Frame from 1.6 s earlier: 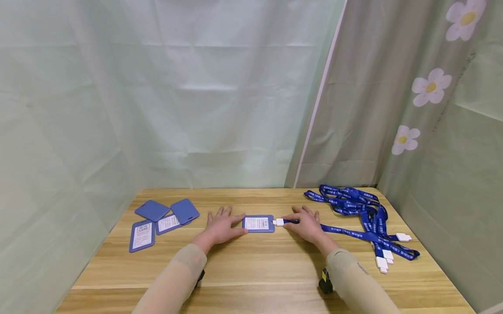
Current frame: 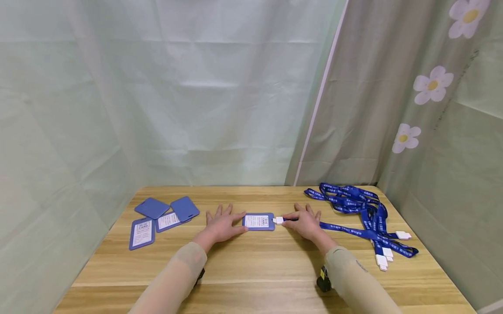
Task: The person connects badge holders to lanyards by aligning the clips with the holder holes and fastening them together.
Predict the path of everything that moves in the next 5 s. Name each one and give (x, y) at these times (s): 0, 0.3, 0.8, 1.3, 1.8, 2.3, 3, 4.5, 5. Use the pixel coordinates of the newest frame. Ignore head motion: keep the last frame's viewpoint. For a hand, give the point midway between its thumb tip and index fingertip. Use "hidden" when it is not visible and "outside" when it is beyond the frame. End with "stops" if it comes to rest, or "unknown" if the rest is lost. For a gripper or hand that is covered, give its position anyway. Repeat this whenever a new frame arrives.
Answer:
blue badge holder: (259, 222) (258, 222) (258, 222) (258, 221) (258, 221) (256, 222) (255, 222) (271, 211) (275, 210)
blue lanyard with white clip: (347, 230) (348, 230) (347, 230) (348, 230) (347, 230) (345, 230) (347, 231) (308, 226) (314, 231)
left hand: (238, 221) (238, 221) (238, 221) (238, 220) (238, 221) (236, 222) (235, 223) (258, 227) (262, 227)
right hand: (275, 221) (274, 221) (274, 221) (274, 221) (274, 221) (277, 221) (303, 224) (300, 237) (312, 243)

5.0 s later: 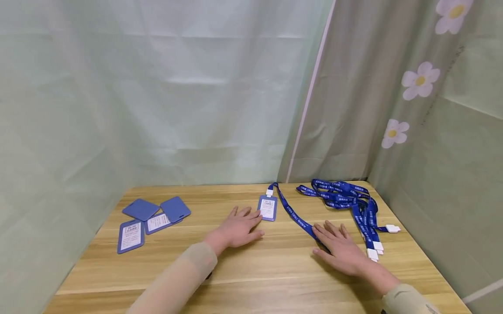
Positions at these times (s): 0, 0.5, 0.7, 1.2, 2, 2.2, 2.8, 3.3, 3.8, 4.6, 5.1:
blue badge holder: (267, 208) (276, 204) stops
blue lanyard with white clip: (307, 228) (301, 219) (300, 215) (291, 198) (301, 202) (302, 201) (294, 196) stops
left hand: (254, 225) (266, 220) unknown
right hand: (305, 240) (297, 233) (295, 228) (285, 209) (308, 230) (298, 231) (279, 225) (281, 226) (302, 224) (369, 223) (378, 226)

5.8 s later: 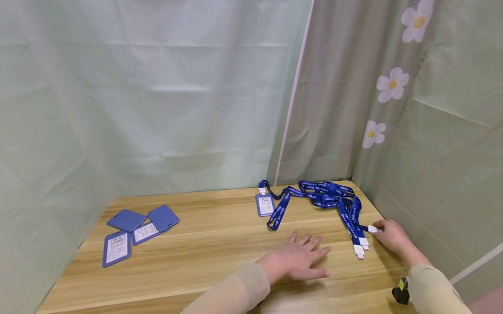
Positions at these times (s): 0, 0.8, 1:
blue lanyard with white clip: (354, 207) (349, 190) (349, 179)
right hand: (367, 230) (378, 169) (388, 145)

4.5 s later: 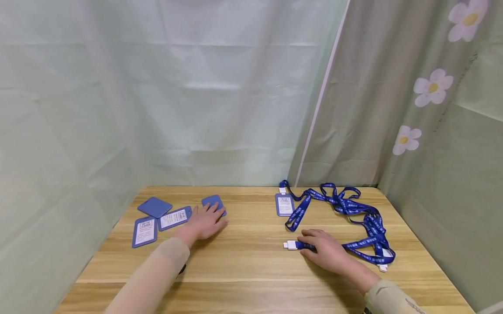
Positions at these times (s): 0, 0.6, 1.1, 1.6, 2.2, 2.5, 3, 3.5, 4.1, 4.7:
blue badge holder: (214, 206) (232, 210) (231, 211) (235, 209) (236, 216) (236, 215) (236, 214) (239, 214) (241, 217) (236, 229)
left hand: (217, 215) (224, 216) (216, 212) (218, 206) (221, 220) (226, 220) (233, 225) (235, 227) (231, 229) (222, 230)

